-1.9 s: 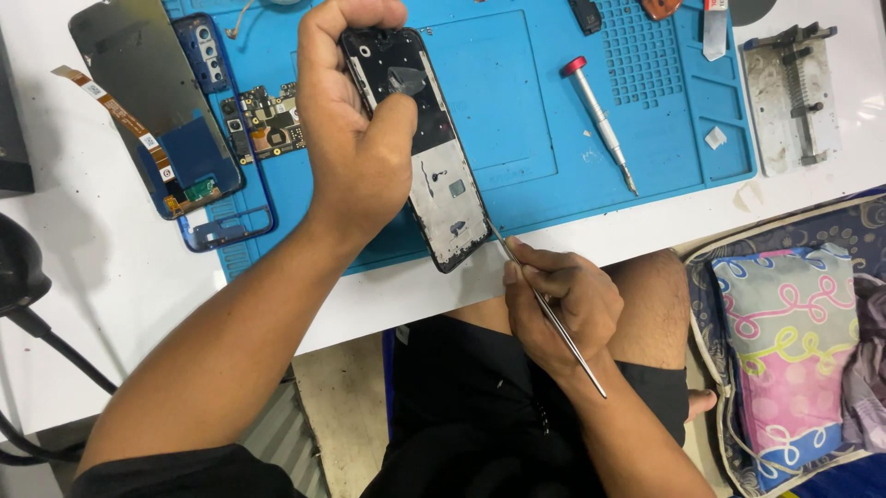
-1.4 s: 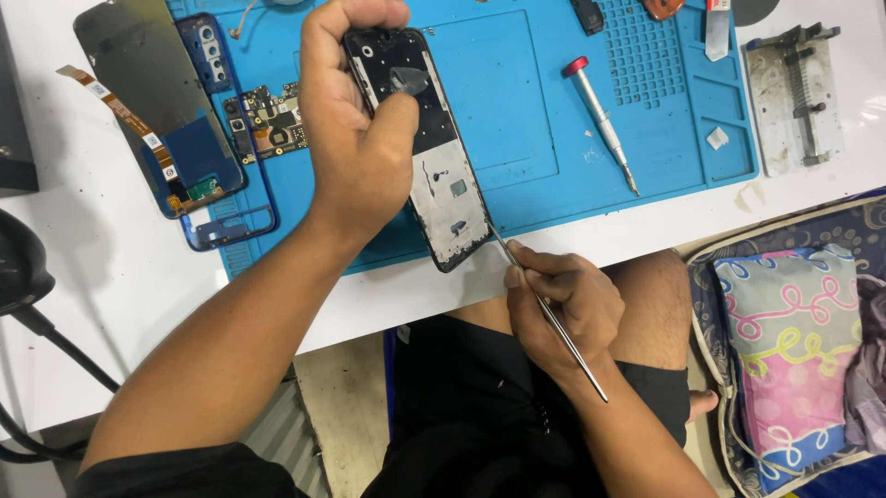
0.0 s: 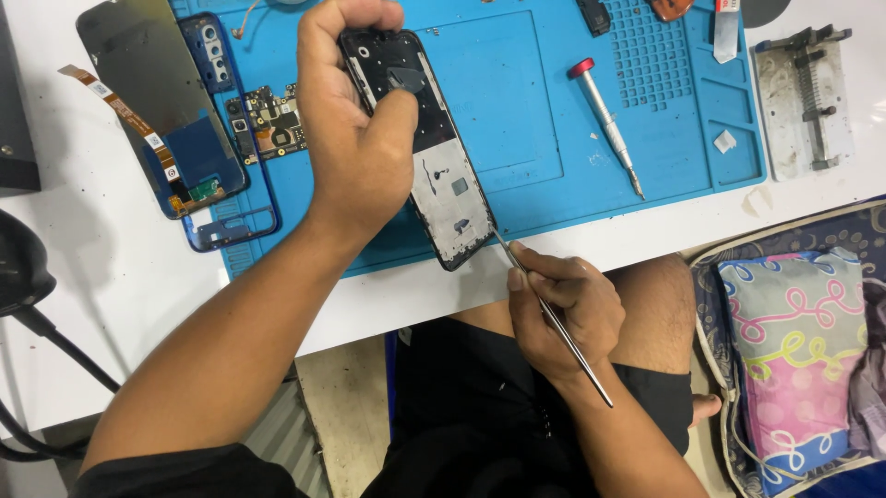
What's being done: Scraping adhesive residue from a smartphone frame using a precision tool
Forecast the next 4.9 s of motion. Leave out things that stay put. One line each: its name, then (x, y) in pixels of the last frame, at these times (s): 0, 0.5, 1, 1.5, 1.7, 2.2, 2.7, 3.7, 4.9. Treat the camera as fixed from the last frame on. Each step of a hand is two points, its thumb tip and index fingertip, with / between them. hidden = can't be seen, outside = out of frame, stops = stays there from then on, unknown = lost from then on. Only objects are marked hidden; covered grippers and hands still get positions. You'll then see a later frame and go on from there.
right hand: (519, 268)/(530, 297) (514, 261)/(533, 285) (518, 267)/(539, 292) (515, 260)/(532, 281) (515, 258)/(527, 290) (518, 265)/(535, 290) (518, 263)/(538, 290) (514, 255)/(514, 274) (524, 263)/(541, 285)

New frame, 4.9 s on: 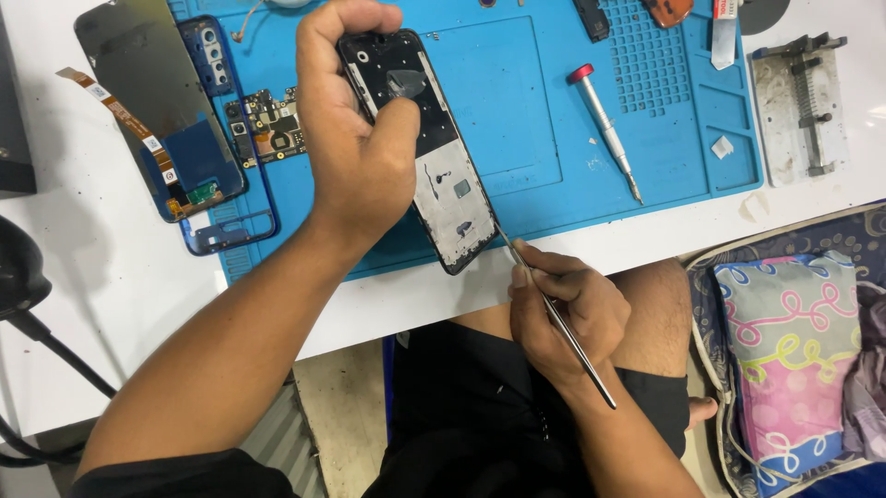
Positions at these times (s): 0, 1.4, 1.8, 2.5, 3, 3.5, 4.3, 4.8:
thin metal scraping tool: (556, 317) (558, 317) (554, 318) (549, 313) (560, 315) (541, 307) (554, 314) (540, 312)
right hand: (524, 268)/(541, 290) (526, 268)/(545, 295) (525, 263)/(537, 292) (517, 262)/(536, 284) (526, 269)/(536, 283) (513, 259)/(518, 273) (522, 265)/(526, 282) (509, 259)/(530, 286)

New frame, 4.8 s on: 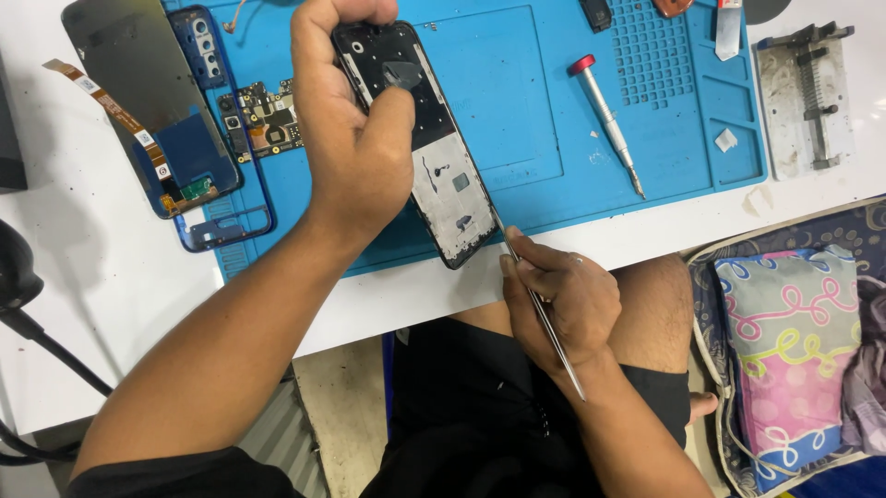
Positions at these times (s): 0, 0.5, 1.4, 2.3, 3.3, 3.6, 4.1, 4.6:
thin metal scraping tool: (540, 308) (563, 315) (567, 315) (557, 306) (557, 307) (556, 302) (565, 309) (562, 302)
right hand: (508, 256)/(529, 282) (525, 264)/(546, 287) (531, 263)/(551, 292) (525, 256)/(541, 283) (521, 261)/(530, 271) (517, 253)/(532, 267) (527, 260)/(547, 288) (519, 258)/(540, 277)

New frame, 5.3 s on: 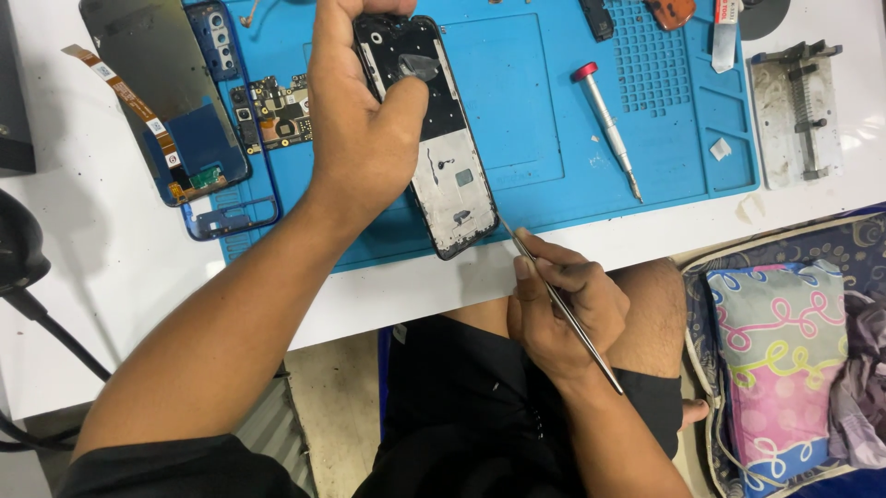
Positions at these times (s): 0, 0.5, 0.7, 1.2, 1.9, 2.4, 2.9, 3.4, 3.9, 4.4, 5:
thin metal scraping tool: (561, 304) (551, 301) (541, 297) (548, 302) (541, 303) (535, 302) (543, 302) (540, 298) (538, 294) (549, 308) (546, 307)
right hand: (523, 260)/(542, 280) (520, 253)/(525, 268) (512, 250)/(528, 274) (520, 252)/(527, 272) (513, 254)/(510, 271) (510, 253)/(527, 282) (514, 254)/(521, 278) (513, 253)/(511, 266) (513, 247)/(519, 258) (516, 259)/(534, 282) (518, 254)/(531, 279)

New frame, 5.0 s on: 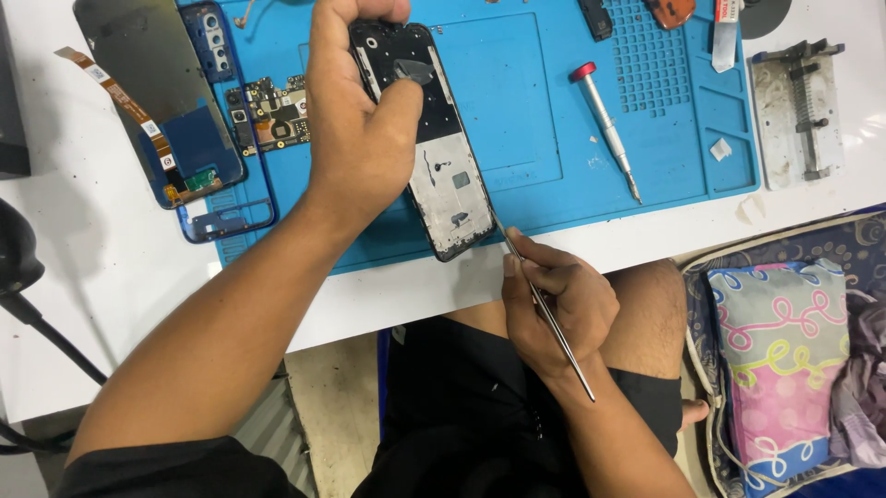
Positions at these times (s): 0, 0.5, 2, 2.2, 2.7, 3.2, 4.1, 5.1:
left hand: (402, 85)/(399, 16) (403, 84)/(397, 17) (411, 86)/(402, 18) (410, 87)/(399, 12) (407, 85)/(396, 7) (402, 85)/outside (397, 86)/outside (399, 85)/(388, 2)
right hand: (515, 255)/(529, 280) (513, 256)/(520, 277) (516, 257)/(535, 279) (514, 258)/(533, 276) (510, 251)/(506, 269) (514, 258)/(525, 277) (503, 254)/(501, 264) (508, 259)/(515, 278)

